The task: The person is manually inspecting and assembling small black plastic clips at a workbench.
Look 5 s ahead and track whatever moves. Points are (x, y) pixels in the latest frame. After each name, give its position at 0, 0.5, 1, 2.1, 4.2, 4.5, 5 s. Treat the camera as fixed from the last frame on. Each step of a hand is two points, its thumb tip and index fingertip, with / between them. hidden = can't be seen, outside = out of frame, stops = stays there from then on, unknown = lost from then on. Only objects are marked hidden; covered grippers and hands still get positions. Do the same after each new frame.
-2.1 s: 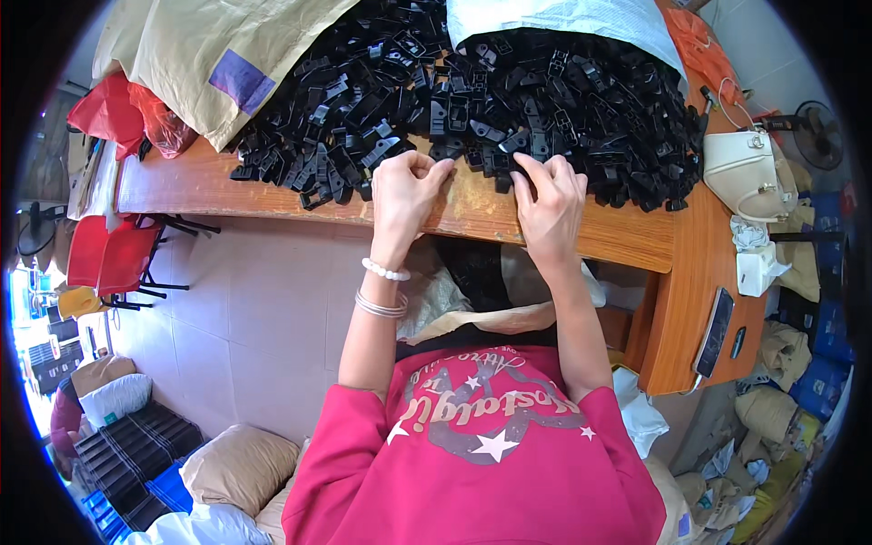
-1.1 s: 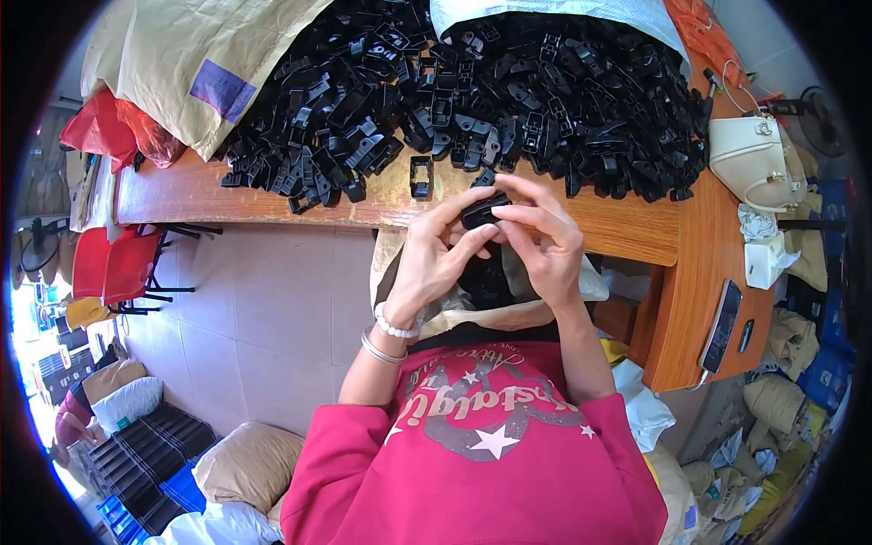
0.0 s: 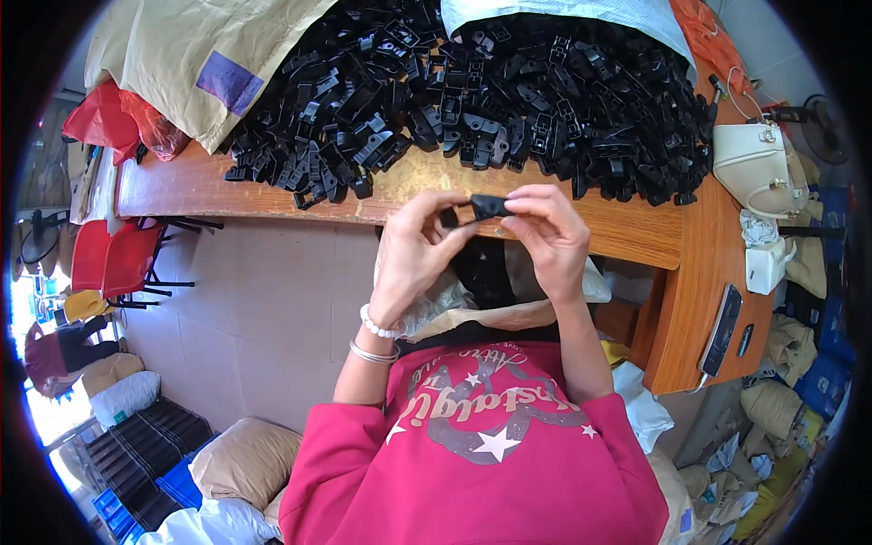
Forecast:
black plastic clip frame: (458, 215) (474, 223) (478, 242) hidden hidden hidden hidden
black plastic clip lever: (490, 206) (489, 220) (493, 241) hidden hidden hidden hidden
left hand: (466, 228)/(457, 201) (481, 240)/(483, 210) (476, 231)/(461, 198) (486, 231)/(485, 209) (477, 228)/(480, 198) (482, 231)/(484, 201) (431, 213)/(420, 199)
right hand: (505, 219)/(508, 205) (501, 231)/(498, 214) (507, 234)/(499, 218) (506, 219)/(501, 201) (506, 228)/(507, 210) (504, 232)/(503, 213) (491, 240)/(485, 224)

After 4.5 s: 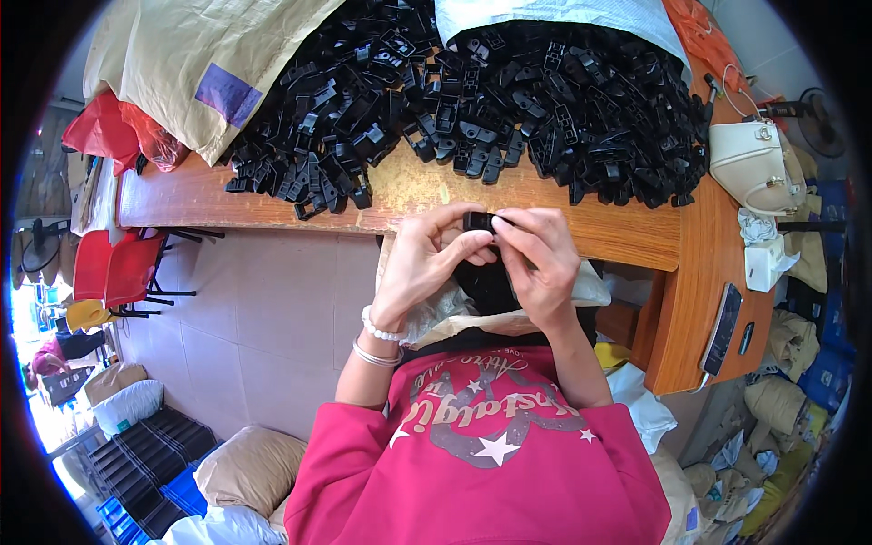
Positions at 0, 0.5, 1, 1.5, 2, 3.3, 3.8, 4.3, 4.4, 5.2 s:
black plastic clip lever: hidden hidden (506, 172) (484, 200) (482, 211) hidden hidden hidden hidden hidden
black plastic clip frame: hidden hidden hidden (398, 196) (398, 196) (459, 223) (460, 228) hidden hidden hidden
black plastic clip lever: hidden hidden hidden (474, 166) (474, 166) (490, 226) (484, 228) hidden hidden hidden
black plastic clip frame: hidden hidden hidden (395, 166) (395, 166) (395, 166) (395, 166) (395, 166) (401, 161) (438, 211)
black plastic clip lever: hidden hidden hidden hidden hidden (455, 174) (455, 174) (455, 174) (454, 175) (454, 208)
left hand: (481, 237)/(482, 208) (430, 221)/(419, 208) (372, 172)/(361, 169) (464, 214)/(459, 183) (468, 230)/(472, 198) (473, 240)/(474, 211) (475, 244)/(479, 217) (441, 213)/(427, 188) (407, 175)/(396, 166) (454, 225)/(453, 200)
right hand: (502, 238)/(501, 220) (490, 247)/(484, 231) (508, 185)/(510, 159) (497, 205)/(492, 189) (485, 223)/(485, 204) (497, 235)/(493, 214) (491, 235)/(488, 214) (492, 212)/(485, 209) (480, 196)/(470, 184) (474, 219)/(463, 198)

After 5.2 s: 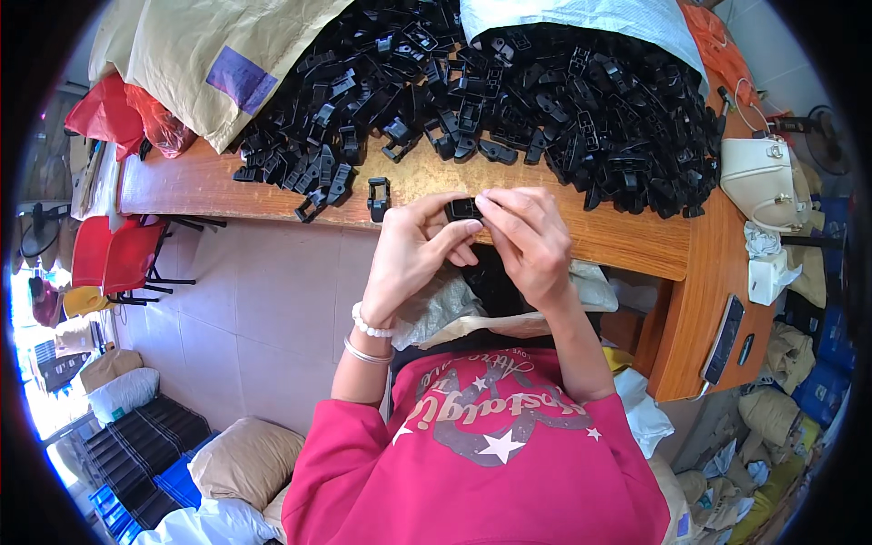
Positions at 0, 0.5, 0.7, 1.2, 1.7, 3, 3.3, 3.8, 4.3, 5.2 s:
black plastic clip frame: (379, 199) (379, 199) (391, 189) (463, 200) (472, 209) hidden hidden hidden hidden hidden
black plastic clip lever: (497, 153) (497, 153) (500, 150) (484, 188) (487, 202) hidden hidden hidden hidden hidden
black plastic clip frame: hidden hidden hidden hidden hidden (431, 187) (470, 220) (465, 226) hidden hidden
black plastic clip lever: hidden hidden hidden hidden hidden (500, 199) (486, 212) (483, 223) hidden hidden
black plastic clip frame: hidden hidden hidden hidden hidden (312, 205) (312, 205) (312, 205) (317, 196) (465, 209)
left hand: (472, 225)/(471, 199) (450, 239)/(437, 209) (396, 207)/(391, 183) (476, 217)/(465, 179) (482, 224)/(482, 191) (436, 200)/(421, 179) (473, 235)/(468, 211) (474, 239)/(464, 211) (315, 208)/(311, 201) (463, 226)/(459, 198)
right hand: (493, 220)/(485, 199) (498, 235)/(488, 228) (510, 167)/(515, 150) (500, 205)/(504, 188) (501, 219)/(501, 200) (526, 206)/(505, 179) (497, 228)/(493, 197) (493, 231)/(482, 211) (516, 152)/(523, 147) (499, 205)/(502, 176)

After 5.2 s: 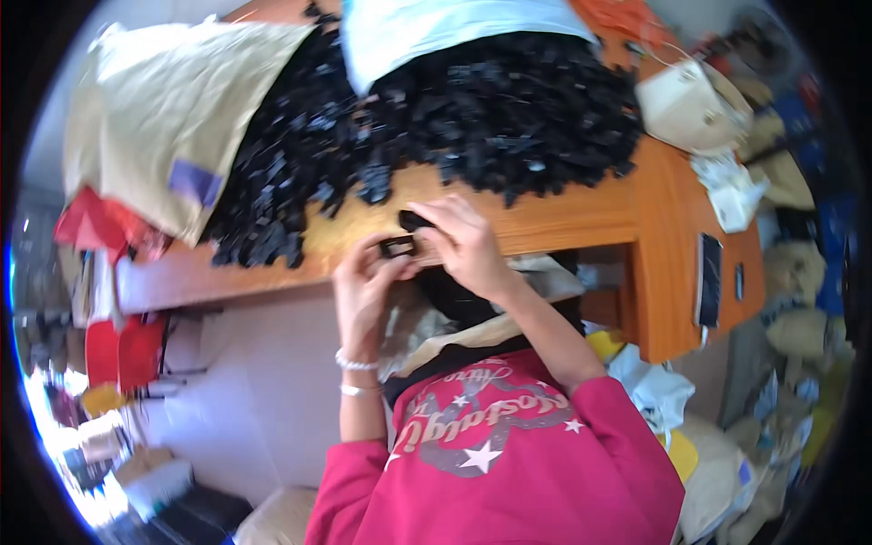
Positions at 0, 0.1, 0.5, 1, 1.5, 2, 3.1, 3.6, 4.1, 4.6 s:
black plastic clip lever: (416, 222) (408, 242) (419, 245) hidden hidden hidden hidden hidden hidden hidden
black plastic clip frame: hidden hidden (291, 255) (291, 255) (316, 243) (374, 253) hidden hidden hidden hidden
black plastic clip lever: hidden hidden hidden hidden (413, 174) (390, 246) hidden hidden hidden hidden
black plastic clip lever: hidden hidden hidden hidden hidden (403, 167) (399, 207) (411, 223) hidden hidden
black plastic clip frame: hidden hidden hidden hidden hidden hidden (357, 199) (357, 199) (359, 198) (376, 218)
black plastic clip lever: hidden hidden hidden hidden hidden hidden (378, 186) (378, 186) (380, 189) (385, 209)
left hand: (398, 262)/(389, 239) (409, 261)/(402, 239) (415, 260)/(408, 236) (305, 267)/(290, 267) (330, 249)/(319, 249) (393, 263)/(389, 240) (408, 245)/(397, 221) (408, 247)/(403, 220) (354, 206)/(356, 192) (384, 231)/(362, 209)
right hand: (421, 234)/(413, 208) (423, 247)/(410, 223) (427, 249)/(415, 231) (421, 164)/(422, 150) (422, 184)/(417, 169) (404, 251)/(389, 237) (421, 216)/(412, 197) (424, 230)/(414, 211) (411, 195)/(388, 177) (410, 219)/(408, 206)

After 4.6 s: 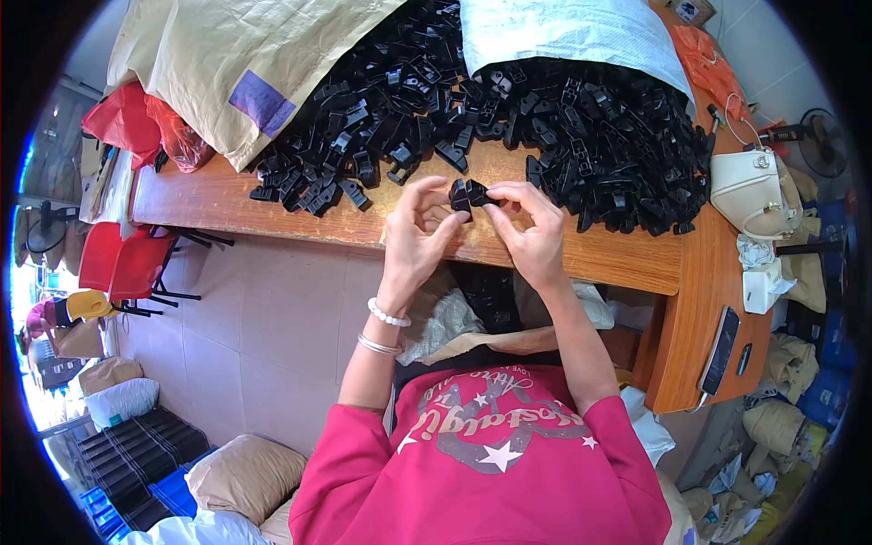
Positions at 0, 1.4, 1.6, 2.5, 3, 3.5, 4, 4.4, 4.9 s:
black plastic clip frame: hidden hidden hidden hidden (473, 200) (478, 211) (492, 213) (492, 231) hidden
black plastic clip lever: hidden hidden hidden hidden (513, 185) (492, 211) (508, 209) (500, 231) hidden
left hand: (459, 214)/(443, 184) (471, 199)/(474, 180) (487, 212)/(486, 189) (408, 172)/(396, 172) (474, 215)/(467, 192) (481, 223)/(486, 204) (486, 229)/(497, 190) (481, 233)/(479, 204) (411, 150)/(387, 133)
right hand: (490, 210)/(493, 196) (522, 200)/(522, 179) (519, 207)/(513, 194) (560, 208)/(567, 201) (524, 203)/(525, 195) (508, 223)/(502, 208) (506, 225)/(511, 198) (507, 241)/(505, 226) (549, 185)/(549, 170)

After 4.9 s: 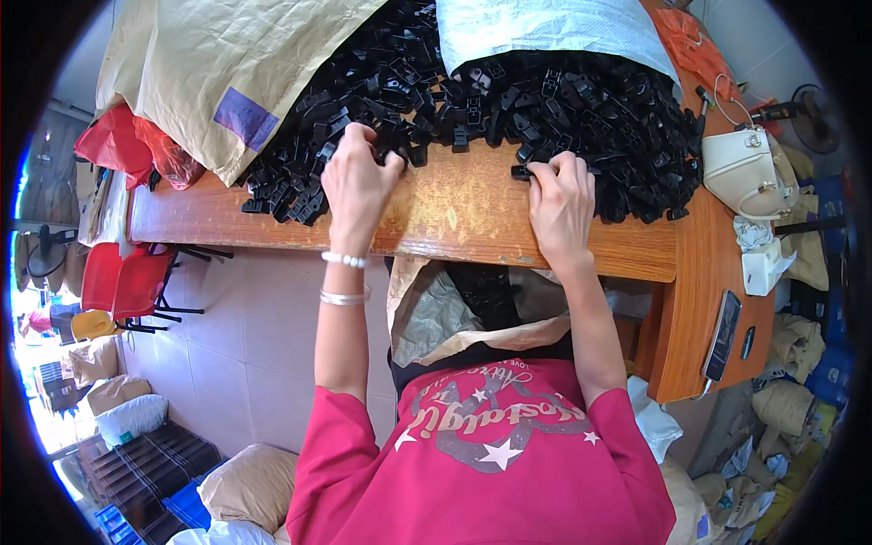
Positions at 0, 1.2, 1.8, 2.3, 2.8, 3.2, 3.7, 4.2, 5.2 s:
black plastic clip frame: hidden hidden (458, 212) (473, 231) hidden hidden hidden hidden hidden
black plastic clip lever: hidden (546, 205) (520, 200) (487, 229) hidden hidden hidden hidden hidden
black plastic clip frame: hidden hidden (440, 167) (440, 167) (440, 167) (436, 161) (465, 207) (473, 210) hidden
black plastic clip lever: hidden (525, 173) (525, 173) (525, 173) (525, 173) (504, 179) (484, 184) (487, 204) hidden
left hand: (395, 154)/(371, 139) (444, 158)/(421, 157) (460, 221)/(451, 199) (485, 244)/(489, 213) (462, 201)/(448, 169) (432, 173)/(434, 151) (467, 221)/(467, 196) (476, 221)/(476, 190) (465, 150)/(442, 162)
right hand: (535, 178)/(534, 163) (512, 242)/(510, 239) (522, 213)/(524, 187) (500, 243)/(493, 225) (514, 227)/(510, 221) (527, 187)/(511, 164) (491, 203)/(492, 178) (490, 216)/(486, 188) (483, 114)/(500, 95)

